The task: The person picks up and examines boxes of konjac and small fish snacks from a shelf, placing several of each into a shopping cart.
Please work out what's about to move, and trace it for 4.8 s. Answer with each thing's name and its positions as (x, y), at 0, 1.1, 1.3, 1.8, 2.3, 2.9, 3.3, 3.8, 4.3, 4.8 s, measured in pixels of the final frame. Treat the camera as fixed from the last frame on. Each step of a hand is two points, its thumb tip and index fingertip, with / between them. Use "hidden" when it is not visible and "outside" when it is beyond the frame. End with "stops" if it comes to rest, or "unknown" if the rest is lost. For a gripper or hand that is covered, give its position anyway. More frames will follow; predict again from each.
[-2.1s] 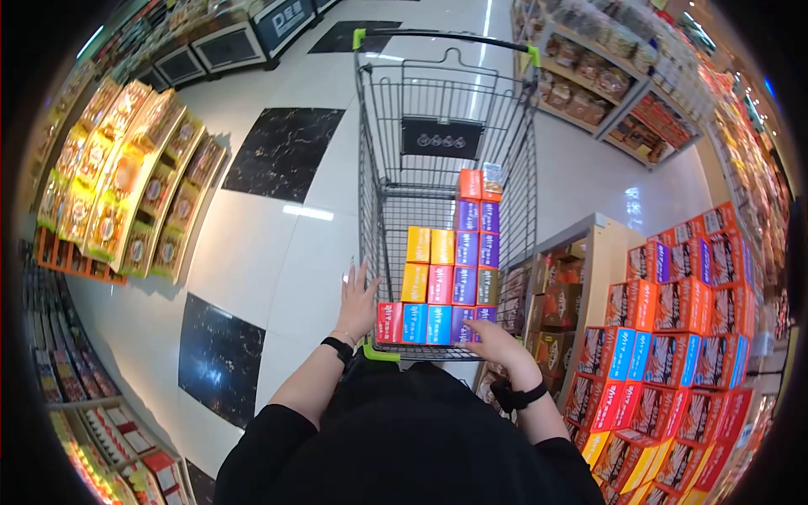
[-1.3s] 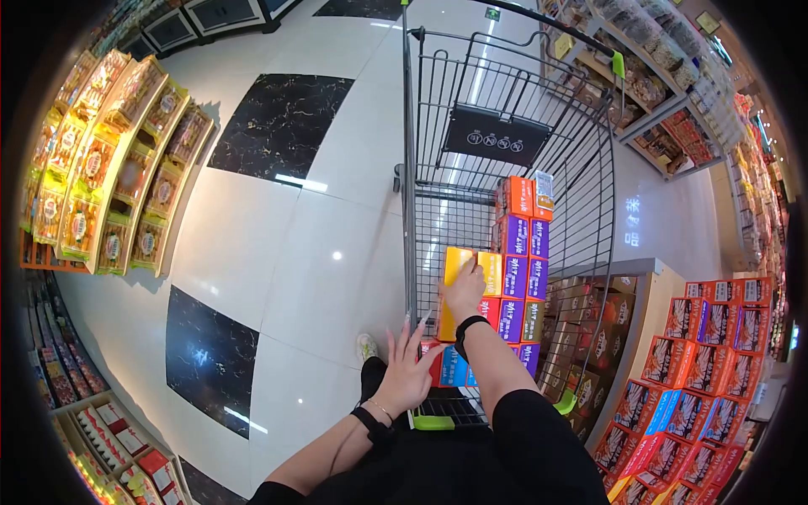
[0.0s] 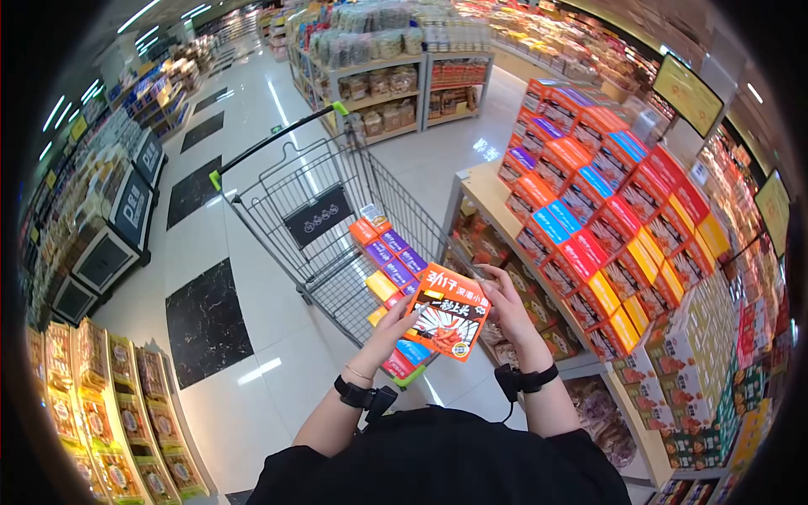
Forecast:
orange snack box with yellow top: (446, 312) (578, 380) (571, 369) (549, 375) (480, 391) (518, 376) (568, 383) (638, 358) (672, 326) (675, 331)
left hand: (415, 314)/(419, 294) (563, 384)/(564, 392) (542, 381)/(561, 380) (519, 382)/(508, 353) (463, 348)/(460, 386) (470, 391)/(494, 345) (518, 381)/(546, 349) (580, 361)/(597, 326) (609, 346)/(620, 313) (635, 335)/(659, 323)
right hand: (486, 285)/(481, 269) (610, 413)/(613, 391) (603, 412)/(604, 389) (560, 386)/(559, 364) (515, 371)/(494, 378) (506, 405)/(531, 367) (555, 403)/(586, 365) (625, 383)/(645, 346) (652, 351)/(670, 320) (652, 381)/(670, 361)

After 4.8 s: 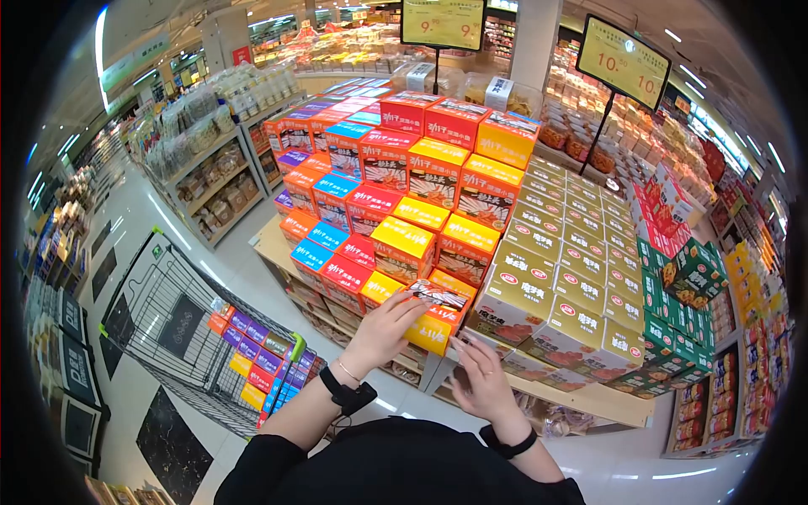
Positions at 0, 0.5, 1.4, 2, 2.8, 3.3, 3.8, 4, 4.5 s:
orange snack box with yellow top: (437, 312) (441, 311) (459, 274) (453, 271) stops
orange snack box with yellow top: (252, 396) (252, 396) (252, 396) (252, 396) (252, 396) (248, 394) (255, 400) (252, 404) (181, 378)
left hand: (404, 333)/(427, 306) (420, 311)/(447, 277) (430, 295)/(443, 256) (229, 406)/(226, 391) (217, 420)/(215, 417) (217, 421)/(213, 417) (219, 422)/(215, 418) (221, 422)/(217, 418) (178, 403)/(157, 364)
right hand: (458, 377)/(458, 349) (505, 397)/(507, 382) (479, 395)/(479, 382) (338, 395)/(330, 378) (211, 402)/(211, 390) (247, 409)/(240, 378) (260, 411)/(246, 383) (257, 412)/(245, 386) (181, 386)/(164, 361)

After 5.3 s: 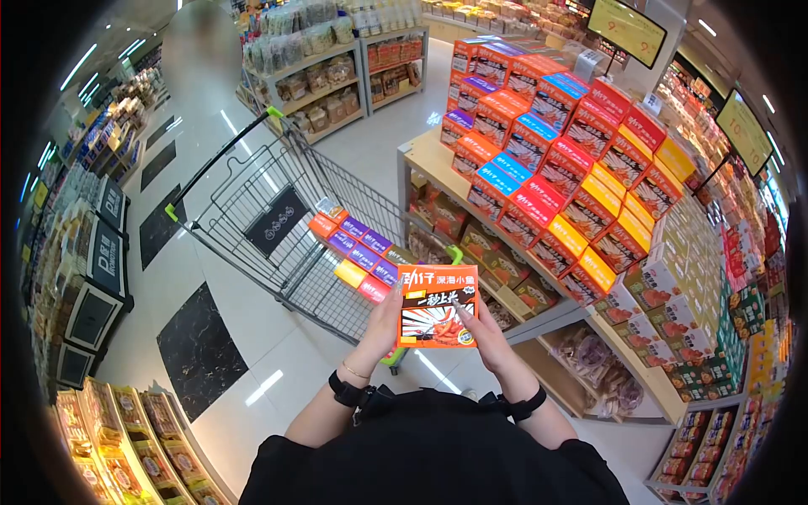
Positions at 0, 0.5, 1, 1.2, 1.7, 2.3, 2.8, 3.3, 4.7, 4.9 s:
orange snack box with yellow top: (437, 306) (568, 326) (616, 338) (610, 337) (612, 342) (583, 313) (579, 232) (582, 220) stops
left hand: (396, 292)/(409, 283) (567, 348)/(572, 295) (612, 366)/(629, 313) (619, 357)/(618, 317) (608, 338)/(599, 323) (579, 330)/(579, 290) (570, 228)/(577, 196) (575, 237)/(574, 186) (397, 368)/(388, 347) (380, 347)/(376, 328)
right hand: (461, 312)/(463, 287) (592, 309)/(571, 304) (611, 336)/(602, 337) (629, 344)/(612, 340) (633, 358)/(624, 347) (597, 345)/(606, 311) (596, 256)/(617, 227) (600, 288)/(603, 274) (521, 332)/(517, 316) (478, 323)/(476, 295)

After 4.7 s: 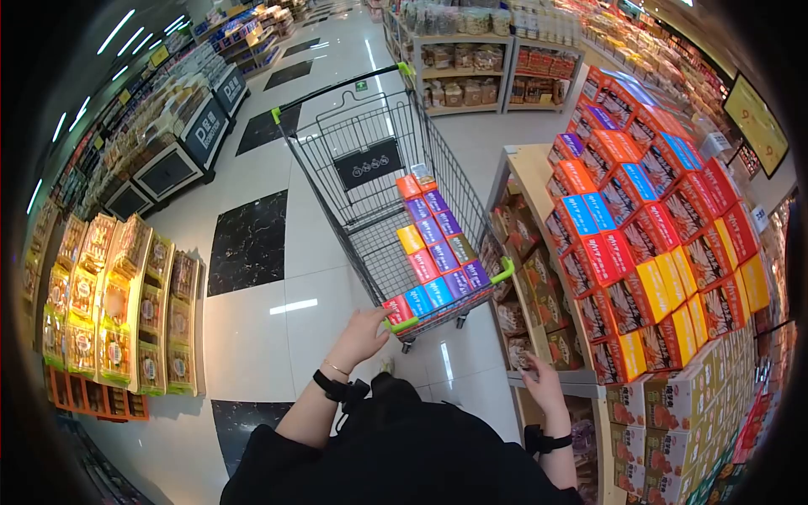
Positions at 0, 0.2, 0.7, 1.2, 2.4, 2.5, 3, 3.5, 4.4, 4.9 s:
orange snack box with yellow top: (410, 240) (410, 240) (410, 240) (414, 242) (411, 258) (431, 310) (493, 479) outside (492, 421) (471, 366)
left hand: (388, 334)/(392, 312) (385, 308)/(393, 289) (392, 180)/(403, 170) (407, 237)/(423, 234) (397, 239)/(434, 223) (422, 288)/(461, 270) (483, 464)/(507, 443) (464, 485)/(481, 488) (450, 414)/(485, 389) (453, 332)/(456, 353)
right hand: (522, 373)/(528, 356) (487, 340)/(501, 313) (450, 296)/(462, 275) (456, 299)/(472, 277) (425, 307)/(470, 275) (428, 346)/(477, 316) outside/(507, 493) outside/(496, 500) (481, 450)/(512, 450) (481, 415)/(481, 400)

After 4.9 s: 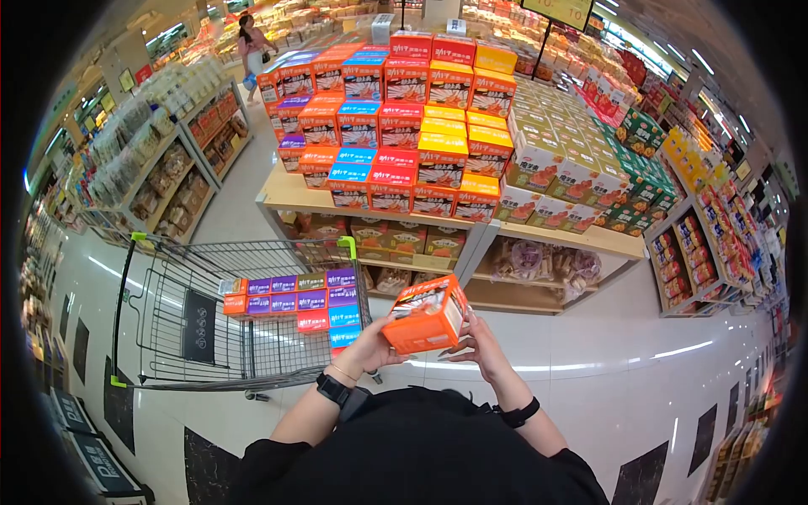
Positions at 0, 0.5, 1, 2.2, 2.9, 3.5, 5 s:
orange snack box with yellow top: (427, 316) (428, 300) (476, 252) (484, 160) stops
orange snack box with red top: (312, 321) (312, 321) (312, 321) (312, 321) (312, 321) (312, 321) (299, 336)
left hand: (392, 317)/(410, 324) (406, 324)/(400, 291) (461, 276)/(454, 231) (427, 144)/(413, 144) (317, 321)/(303, 315) (292, 379)/(290, 379) (282, 381)/(274, 374)
right hand: (474, 315)/(460, 315) (464, 292)/(463, 283) (500, 256)/(494, 220) (500, 166)/(501, 136) (479, 233)/(470, 217) (364, 329)/(342, 309) (311, 344)/(301, 325)

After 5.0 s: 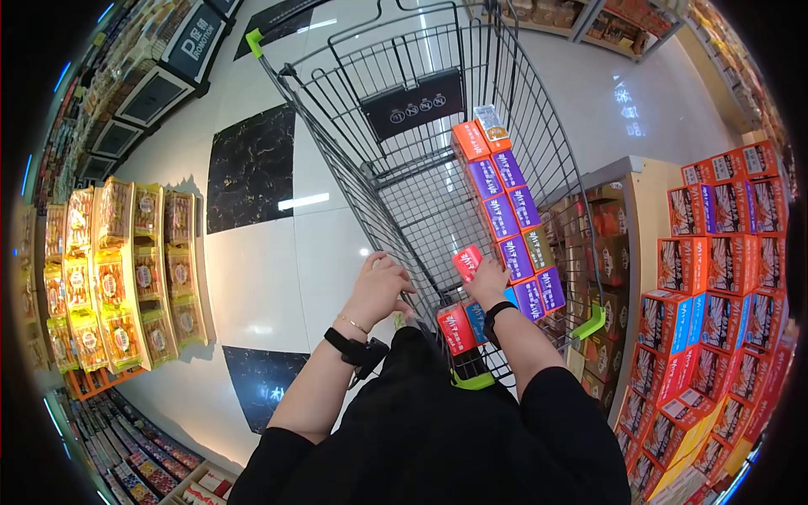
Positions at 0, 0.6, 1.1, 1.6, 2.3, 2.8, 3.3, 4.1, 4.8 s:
orange snack box with red top: (471, 265) (511, 374) (525, 439) outside outside outside (540, 459) (497, 427) (687, 257)
left hand: (407, 315)/(413, 294) (444, 389)/(480, 287) (497, 456)/(537, 404) outside outside/(564, 502) outside/(561, 493) (524, 470)/(545, 430) (448, 439)/(505, 397) (454, 386)/(467, 347)
right hand: (466, 286)/(486, 263) (516, 415)/(577, 368) (547, 473)/(568, 438) outside outside outside (564, 491)/(570, 461) (488, 465)/(531, 437) (679, 280)/(711, 272)

